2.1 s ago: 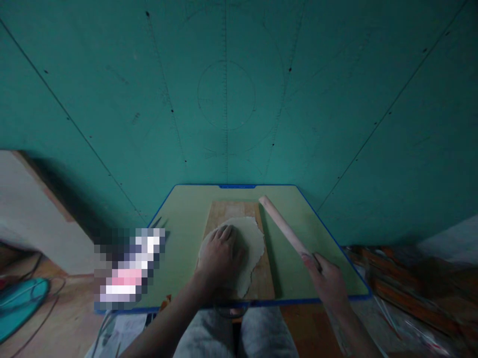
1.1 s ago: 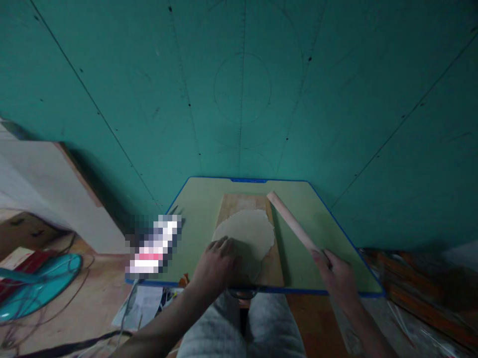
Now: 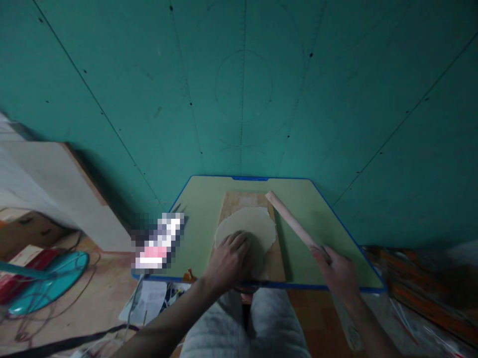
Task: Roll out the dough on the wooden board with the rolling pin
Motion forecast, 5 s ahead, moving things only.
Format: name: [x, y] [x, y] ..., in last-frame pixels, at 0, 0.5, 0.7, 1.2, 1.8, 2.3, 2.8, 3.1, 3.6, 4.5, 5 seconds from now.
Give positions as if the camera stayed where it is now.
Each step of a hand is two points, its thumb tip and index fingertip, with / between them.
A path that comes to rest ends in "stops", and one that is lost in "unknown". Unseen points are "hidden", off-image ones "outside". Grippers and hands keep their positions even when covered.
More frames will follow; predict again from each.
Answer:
wooden rolling pin: [299, 231] [298, 231] [297, 231] [295, 233] [266, 247] [261, 250] [269, 235] [266, 240] [262, 250] [284, 241] [275, 255]
left hand: [251, 254]/[253, 245] [251, 253]/[254, 246] [252, 254]/[256, 248] [250, 255]/[257, 251] [228, 245]/[230, 225] [245, 234]/[243, 220] [250, 216]/[250, 202] [249, 220]/[247, 208] [243, 245]/[238, 226] [249, 291]/[247, 299] [254, 234]/[253, 233]
right hand: [312, 248]/[322, 265] [311, 249]/[318, 264] [310, 249]/[319, 264] [308, 251]/[318, 265] [280, 260]/[294, 270] [272, 258]/[288, 266] unknown

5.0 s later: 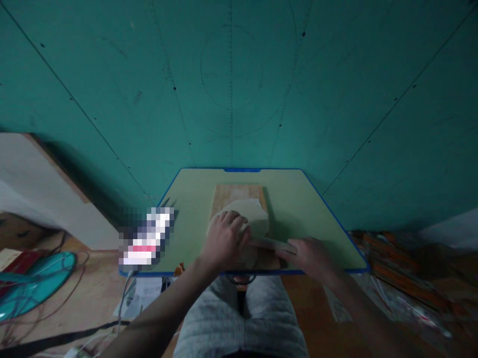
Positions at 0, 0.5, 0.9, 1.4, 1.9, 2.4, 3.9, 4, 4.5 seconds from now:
wooden rolling pin: [267, 244] [270, 232] [267, 242] [269, 239] [273, 233] [272, 248] [252, 254] [245, 249] [236, 230]
left hand: [247, 225]/[245, 223] [257, 206]/[250, 196] [253, 221]/[248, 207] [250, 219]/[256, 211] [256, 220]/[260, 210] [263, 221]/[257, 200] [225, 266]/[229, 244] [221, 266]/[224, 242] [231, 241]/[221, 219]
right hand: [274, 249]/[290, 256] [282, 231]/[287, 239] [286, 242]/[288, 246] [291, 238]/[284, 231] [288, 240]/[284, 237] [292, 248]/[284, 243] [277, 258]/[277, 250] [272, 254]/[269, 242] [252, 229]/[255, 214]

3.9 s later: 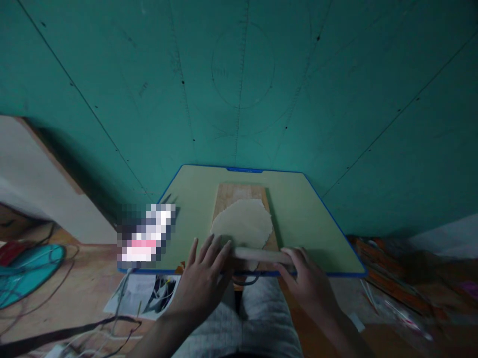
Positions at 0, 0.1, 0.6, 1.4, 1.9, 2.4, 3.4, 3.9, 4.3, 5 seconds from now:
wooden rolling pin: [254, 255] [247, 249] [238, 228] [241, 236] [248, 209] [240, 228] [247, 206] [283, 208] [303, 222] [312, 224]
left hand: [226, 265]/[232, 243] [222, 265]/[226, 241] [233, 240]/[224, 218] [238, 254]/[227, 224] [237, 188]/[230, 187] [236, 232]/[227, 213] [241, 188]/[237, 190] [234, 202]/[237, 197] [249, 201]/[242, 197] [237, 201]/[237, 200]
right hand: [278, 259]/[279, 251] [274, 255]/[271, 243] [254, 229]/[257, 214] [251, 254]/[255, 226] [249, 195]/[251, 188] [243, 252]/[248, 222] [252, 193]/[253, 187] [288, 216]/[286, 215] [307, 225]/[304, 230] [257, 210]/[258, 200]

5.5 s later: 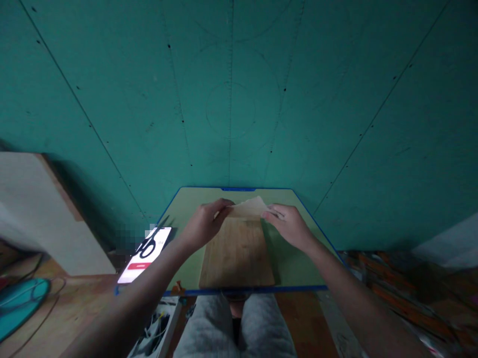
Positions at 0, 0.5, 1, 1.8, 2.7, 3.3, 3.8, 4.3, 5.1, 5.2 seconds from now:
pale dough: [246, 209] [238, 257] [241, 253] [240, 255] [239, 271] [222, 266] [228, 267] [230, 257] [232, 234] [229, 237]
left hand: [227, 212]/[231, 213] [227, 273]/[230, 266] [234, 277]/[238, 257] [225, 272]/[232, 260] [229, 292]/[239, 272] [217, 276]/[216, 268] [222, 288]/[227, 269] [220, 259]/[219, 263] [240, 245]/[234, 236] [241, 251]/[233, 236]
right hand: [260, 217]/[261, 223] [251, 261]/[256, 271] [261, 271]/[251, 254] [259, 264]/[254, 261] [258, 297]/[241, 288] [218, 255]/[225, 256] [239, 278]/[232, 257] [237, 259]/[239, 258] unknown

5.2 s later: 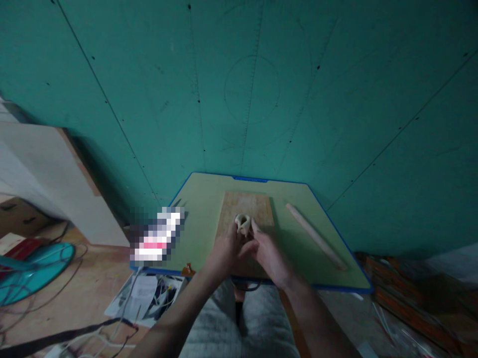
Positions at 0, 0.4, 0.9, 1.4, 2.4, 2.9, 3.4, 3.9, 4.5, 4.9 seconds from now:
pale dough: [243, 226] [245, 235] [248, 248] [250, 236] [248, 238] [262, 236] [252, 236] [252, 241] [247, 242] [245, 241]
left hand: [253, 240]/[244, 225] [251, 238]/[251, 240] [246, 232]/[243, 238] [253, 248]/[246, 220] [253, 245]/[250, 238] [263, 250]/[264, 235] [252, 235]/[255, 229] [256, 251]/[251, 233] [247, 232]/[246, 240] [248, 240]/[245, 232]
right hand: [255, 230]/[244, 215] [253, 233]/[249, 224] [255, 235]/[249, 242] [254, 242]/[249, 239] [254, 234]/[252, 239] [277, 225]/[274, 217] [282, 236]/[275, 229] [255, 228]/[250, 225] [249, 245]/[247, 227] [248, 244]/[246, 228]

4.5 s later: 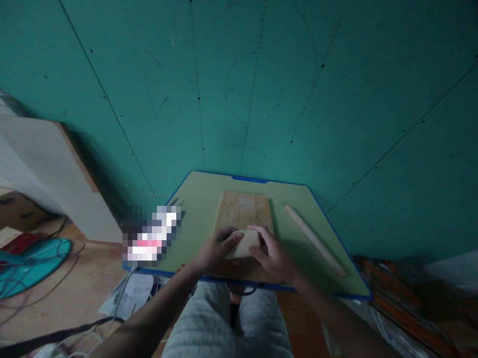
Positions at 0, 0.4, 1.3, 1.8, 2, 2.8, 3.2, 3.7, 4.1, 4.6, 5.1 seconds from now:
wooden rolling pin: [314, 240] [314, 240] [315, 237] [271, 235] [260, 249] [274, 253] [286, 241] [251, 247] [252, 239] [242, 251] [246, 247]
left hand: [244, 234]/[243, 242] [245, 243]/[243, 234] [262, 245]/[261, 230] [251, 216]/[253, 199] [261, 222]/[264, 212] [278, 228]/[280, 227] [253, 255]/[259, 243] [232, 226]/[237, 222] [239, 221]/[243, 213] [225, 236]/[231, 221] [233, 226]/[238, 217]
right hand: [246, 248]/[245, 229] [245, 247]/[244, 230] [314, 240]/[322, 240] [280, 249]/[277, 246] [260, 260]/[257, 247] [277, 288]/[270, 246] [289, 266]/[288, 240] [257, 255]/[261, 253] [261, 237]/[267, 245] [245, 261]/[257, 262] [248, 252]/[258, 253]

